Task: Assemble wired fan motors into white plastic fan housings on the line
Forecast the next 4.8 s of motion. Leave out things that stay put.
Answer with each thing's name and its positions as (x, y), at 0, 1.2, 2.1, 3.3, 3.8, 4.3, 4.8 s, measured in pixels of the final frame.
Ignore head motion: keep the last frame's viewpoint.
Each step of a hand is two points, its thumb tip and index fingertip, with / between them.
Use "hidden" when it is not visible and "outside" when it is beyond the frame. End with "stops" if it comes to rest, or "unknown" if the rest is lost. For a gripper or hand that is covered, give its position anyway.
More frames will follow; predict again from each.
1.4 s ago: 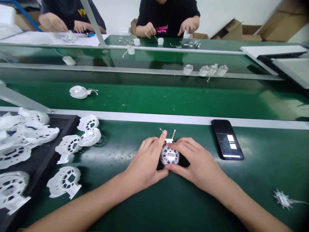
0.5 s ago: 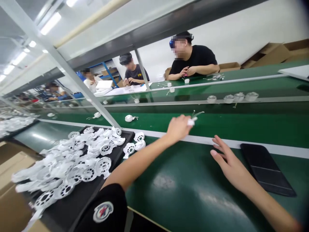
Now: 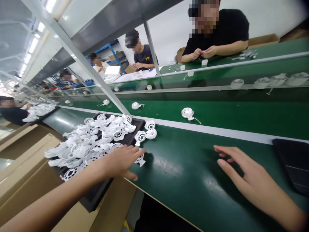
white plastic fan housing: (140, 158) (244, 142) (253, 142) (253, 142) (253, 142) (248, 140) (212, 155)
wired fan motor: (237, 84) (240, 91) (209, 158) (207, 159) (210, 161) stops
left hand: (144, 170)/(151, 154) (247, 98)/(241, 91) (208, 163)/(215, 156) (208, 162)/(213, 155) (215, 174)/(213, 150) (210, 169)/(214, 153) (207, 169)/(206, 136)
right hand: (220, 162)/(215, 149) (242, 147)/(240, 135) (224, 155)/(216, 149) (224, 157)/(222, 158) (214, 162)/(211, 159) (246, 149)/(249, 134) (212, 171)/(210, 152)

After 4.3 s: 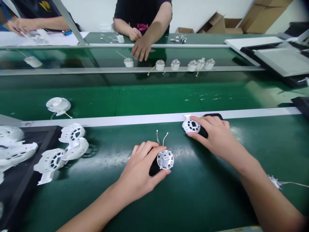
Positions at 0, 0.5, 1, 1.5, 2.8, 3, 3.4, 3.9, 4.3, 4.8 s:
white plastic fan housing: (191, 126) (164, 160) (163, 156) (189, 173) (78, 88) stops
white plastic fan housing: (75, 149) (75, 149) (75, 149) (75, 149) (114, 138) (165, 143) (157, 153) (173, 154) (176, 152) (181, 142)
white plastic fan housing: (72, 133) (72, 133) (72, 133) (72, 133) (115, 127) (168, 163) (171, 172) (89, 159) (108, 163) (87, 156)
left hand: (165, 169)/(166, 150) (163, 169)/(156, 134) (161, 171)/(160, 137) (179, 157)/(174, 143) (120, 151)/(123, 141) (170, 176)/(176, 153) (153, 198)/(169, 170) (91, 205)/(85, 164) (95, 176)/(123, 162) (158, 78)/(160, 66)
right hand: (190, 135)/(190, 119) (167, 174)/(163, 152) (162, 170)/(161, 153) (176, 161)/(172, 146) (166, 164)/(162, 142) (169, 163)/(168, 136) (170, 170)/(165, 146) (166, 164)/(164, 139) (170, 160)/(166, 140) (174, 153)/(170, 130)

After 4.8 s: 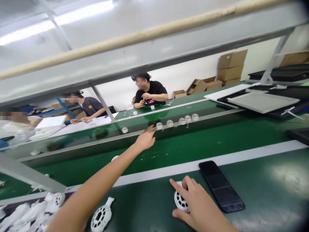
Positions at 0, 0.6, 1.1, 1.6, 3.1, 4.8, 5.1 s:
white plastic fan housing: (182, 197) (184, 195) (184, 187) (184, 187) (164, 217) (122, 160) (122, 160)
white plastic fan housing: (102, 217) (102, 217) (102, 217) (102, 217) (102, 217) (157, 210) (174, 204)
wired fan motor: (159, 126) (160, 141) (165, 207) (167, 215) (169, 218) hidden hidden
left hand: (156, 139)/(157, 131) (164, 146)/(163, 139) (166, 221)/(161, 189) (172, 229)/(169, 207) (162, 222)/(163, 203) (151, 230)/(155, 191) (159, 133)/(157, 127)
right hand: (178, 213)/(170, 183) (178, 201)/(175, 176) (167, 215)/(164, 201) (168, 209)/(165, 210) (166, 226)/(164, 207) unknown

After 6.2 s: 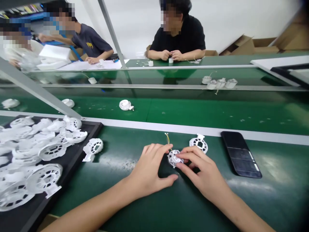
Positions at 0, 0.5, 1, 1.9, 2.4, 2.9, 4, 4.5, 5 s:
white plastic fan housing: (198, 145) (198, 145) (180, 161) (176, 169) (158, 107) (144, 103) stops
white plastic fan housing: (93, 148) (93, 148) (93, 148) (93, 148) (93, 148) (94, 149) hidden hidden (227, 148)
wired fan motor: (175, 158) (174, 164) (173, 166) (178, 163) hidden hidden hidden hidden hidden
wired fan motor: (231, 83) (231, 83) (231, 83) (231, 83) (231, 83) (231, 83) (236, 79) (231, 96) (232, 124)
left hand: (172, 174)/(174, 147) (175, 175)/(178, 159) (171, 173)/(172, 142) (178, 168)/(179, 158) (167, 120)/(162, 115) (102, 150)/(107, 137) (239, 82)/(233, 77) (236, 101)/(230, 95) (209, 178)/(211, 141)
right hand: (179, 165)/(175, 159) (177, 161)/(173, 161) (180, 168)/(180, 147) (176, 170)/(175, 155) (185, 153)/(190, 133) (178, 170)/(173, 152) unknown

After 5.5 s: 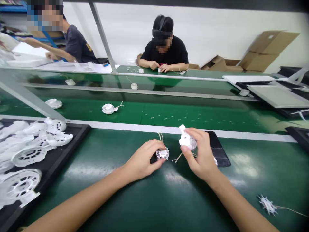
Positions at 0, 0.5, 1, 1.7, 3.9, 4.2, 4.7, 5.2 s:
white plastic fan housing: (187, 140) (173, 156) (160, 159) (158, 160) (117, 111) stops
white plastic fan housing: hidden hidden hidden hidden (95, 178) (159, 176) (190, 140) (176, 148)
white plastic fan housing: hidden hidden hidden hidden (80, 178) (151, 179) (126, 150) (127, 148)
wired fan motor: (163, 153) (157, 161) (159, 159) (159, 160) hidden hidden hidden hidden
wired fan motor: (201, 90) (201, 90) (201, 90) (201, 90) (201, 90) (201, 90) (201, 90) (163, 166)
left hand: (163, 159)/(167, 151) (159, 160)/(163, 162) (158, 171)/(157, 140) (157, 154)/(160, 147) (80, 179)/(71, 174) (162, 195)/(163, 163) (131, 161)/(131, 142) (162, 172)/(165, 156)
right hand: (184, 149)/(184, 133) (173, 163)/(169, 146) (157, 171)/(160, 153) (152, 174)/(155, 152) unknown

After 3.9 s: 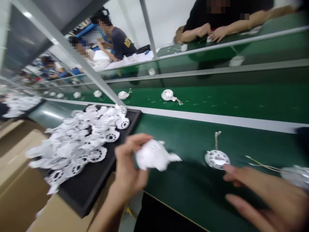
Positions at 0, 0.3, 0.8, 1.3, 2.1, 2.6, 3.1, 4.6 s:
white plastic fan housing: (155, 157) (248, 183) outside (261, 146) (241, 151) (223, 157) (250, 152) (177, 90)
white plastic fan housing: (149, 155) (231, 182) (177, 136) (180, 135) (180, 135) (180, 135) (180, 135) (276, 169)
wired fan motor: (217, 159) (217, 159) (217, 159) (220, 160) (215, 160) (219, 163) (232, 153) hidden
wired fan motor: (295, 176) (295, 176) (295, 176) (295, 176) (295, 176) (295, 176) (295, 176) (224, 153)
left hand: (146, 155)/(141, 149) (241, 204)/(241, 164) (180, 147)/(180, 129) (223, 170)/(229, 151) (214, 167)/(216, 133) (209, 168)/(216, 134) (235, 133)/(229, 133) (227, 159)/(234, 145)

